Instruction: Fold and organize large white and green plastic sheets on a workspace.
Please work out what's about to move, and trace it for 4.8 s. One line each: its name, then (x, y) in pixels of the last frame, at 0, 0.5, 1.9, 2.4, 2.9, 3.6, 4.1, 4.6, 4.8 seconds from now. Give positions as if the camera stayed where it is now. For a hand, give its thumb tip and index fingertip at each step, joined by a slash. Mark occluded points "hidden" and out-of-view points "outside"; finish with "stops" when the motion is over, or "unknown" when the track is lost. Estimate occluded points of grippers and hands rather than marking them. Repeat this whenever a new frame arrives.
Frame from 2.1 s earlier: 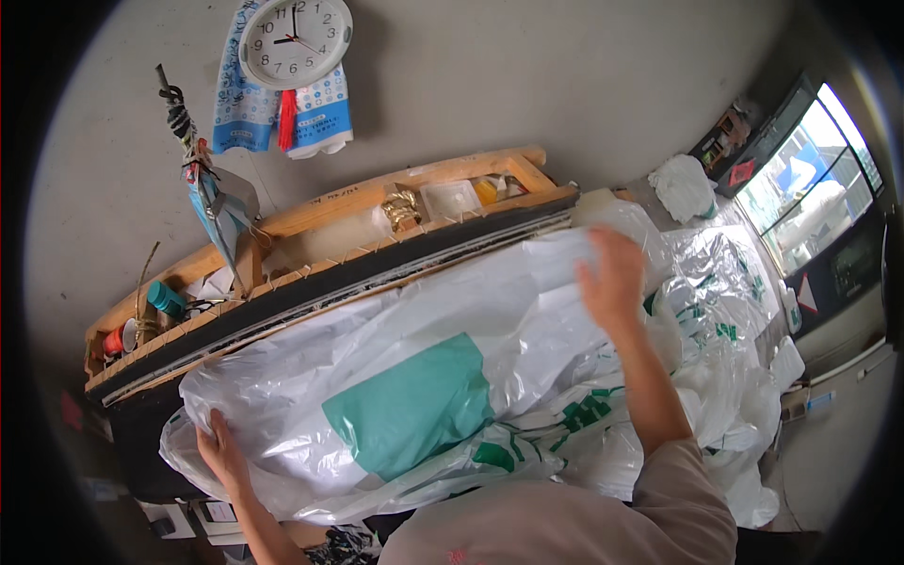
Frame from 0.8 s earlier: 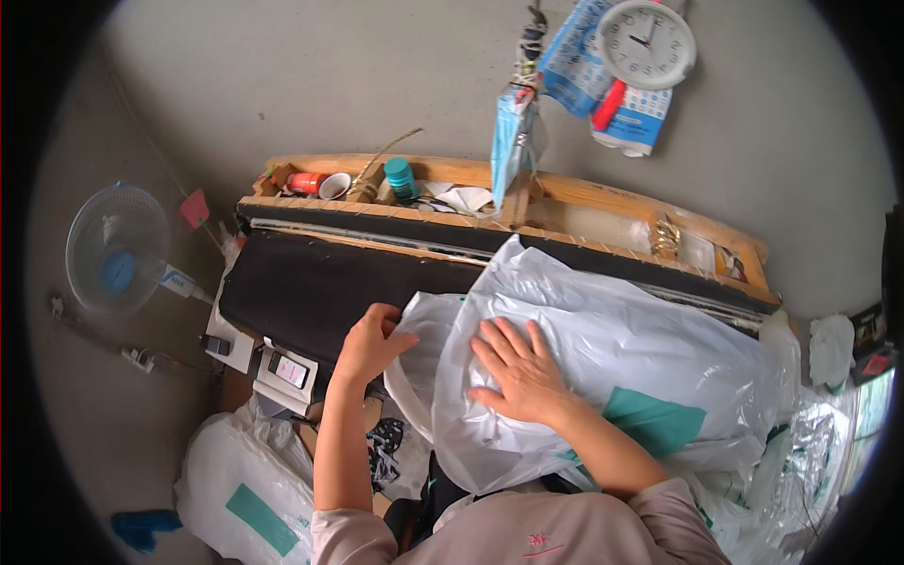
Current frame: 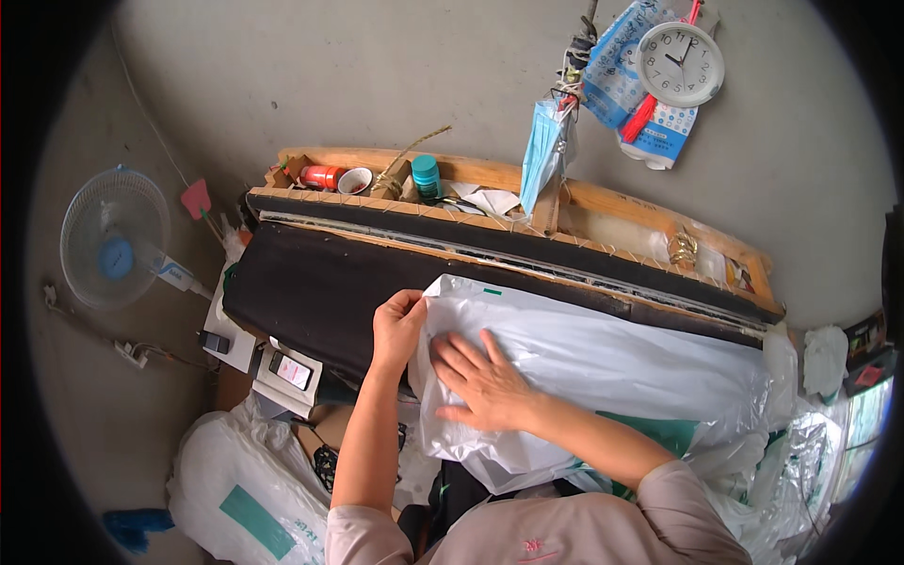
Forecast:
large white plastic sheet with green print: (586, 388) (585, 388) (588, 414) (613, 435) (512, 382) (545, 347) (594, 356) (528, 336) (537, 425)
left hand: (426, 297)/(430, 301) (430, 304)/(425, 300) (247, 289)/(243, 291) (235, 342)/(240, 337) (280, 270)/(281, 268) (315, 229)/(301, 221) (275, 235)/(277, 231) (317, 384)/(496, 249) (604, 382)/(592, 339)
right hand: (444, 402)/(440, 356) (433, 388)/(429, 342) (694, 382)/(720, 362) (733, 387)/(740, 377) (761, 349)/(765, 346) (787, 326)/(782, 323) (758, 338)/(756, 339) (548, 440)/(519, 430) (584, 430)/(539, 436)

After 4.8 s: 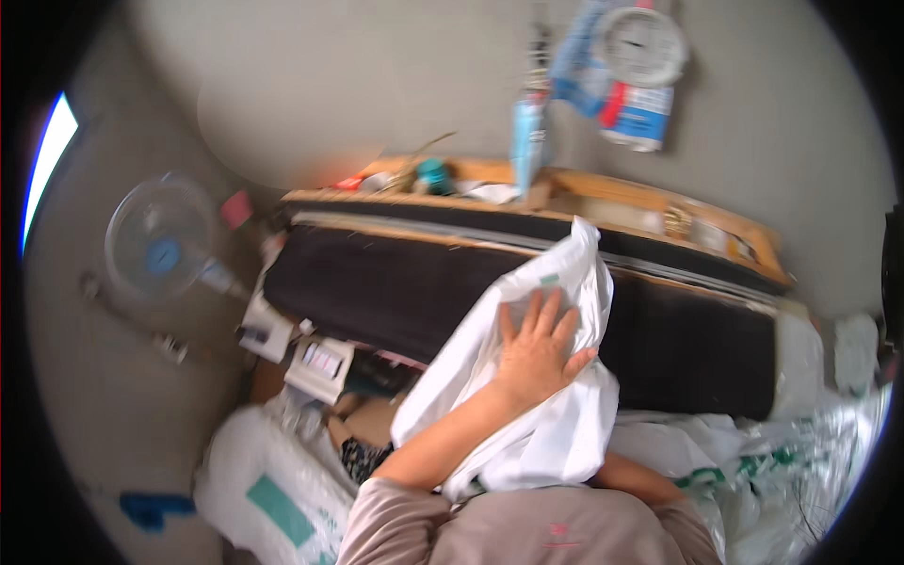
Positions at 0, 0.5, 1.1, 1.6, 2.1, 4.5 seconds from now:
large white plastic sheet with green print: (530, 388) (531, 377) (515, 368) (486, 379) (481, 384) (603, 395)
left hand: (592, 347)/(580, 307) (512, 319)/(510, 319) (551, 383)/(547, 373) (548, 375)/(537, 335) (529, 355)/(523, 310) (346, 270)/(346, 272)
right hand: (573, 392)/(535, 403) (664, 384)/(669, 349) (617, 351)/(609, 310) (595, 355)/(582, 340) (588, 378)/(568, 346) (749, 400)/(767, 389)

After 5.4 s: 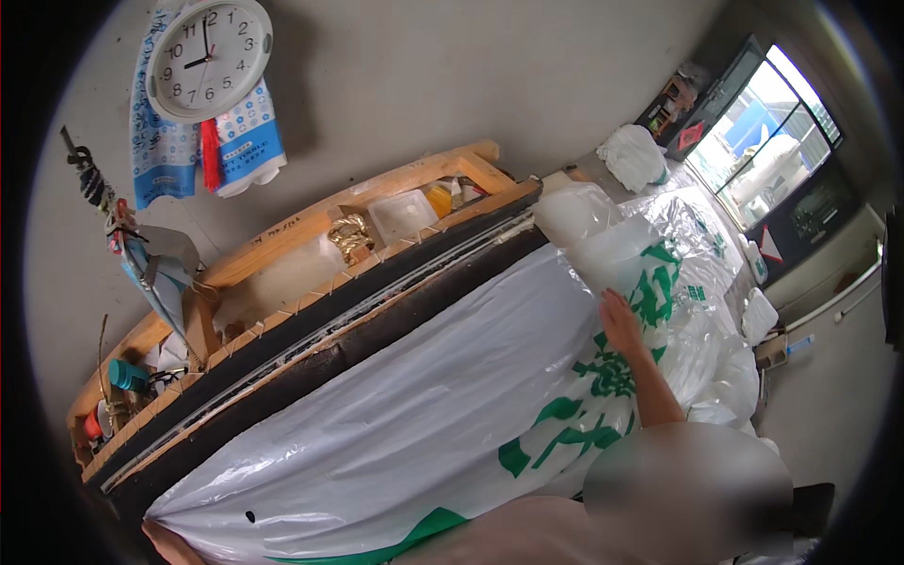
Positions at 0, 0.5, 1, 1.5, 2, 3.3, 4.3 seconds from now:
large white plastic sheet with green print: (424, 424) (423, 423) (305, 508) (266, 522) (251, 546) (468, 405) (439, 433)
right hand: (595, 306)/(596, 294) (541, 250)/(559, 247) (484, 298)/(468, 263) outside/(256, 560) (228, 544)/(237, 536) (598, 322)/(608, 297) (504, 293)/(502, 273)

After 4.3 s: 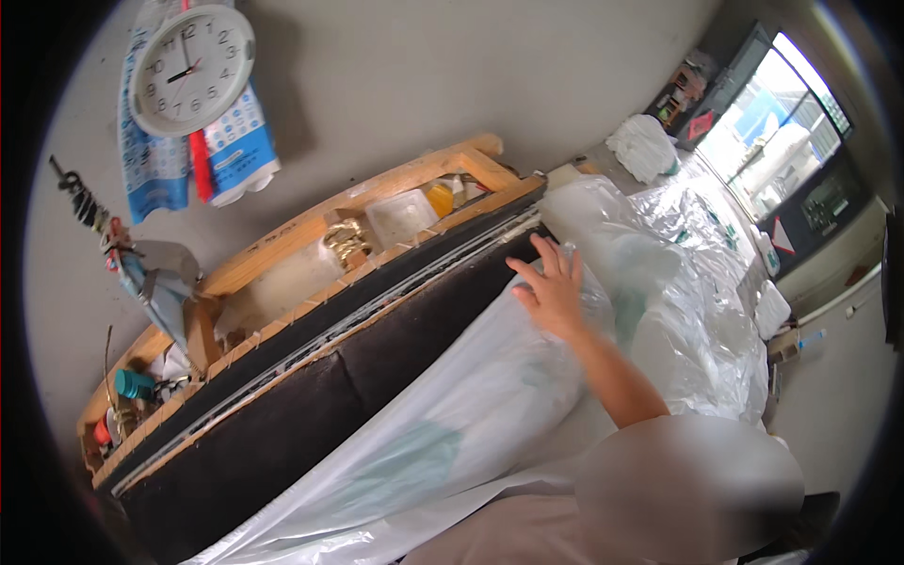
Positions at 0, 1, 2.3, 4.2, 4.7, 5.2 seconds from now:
large white plastic sheet with green print: (445, 438) (336, 437) (431, 464) (532, 362) (473, 373) (443, 384)
left hand: outside (141, 479)/(136, 481) (210, 500)/(207, 499) unknown
right hand: (516, 293)/(515, 272) (549, 175)/(540, 184) (491, 360)/(475, 340) (617, 188)/(629, 172) (521, 248)/(529, 233) (592, 417)/(595, 406)

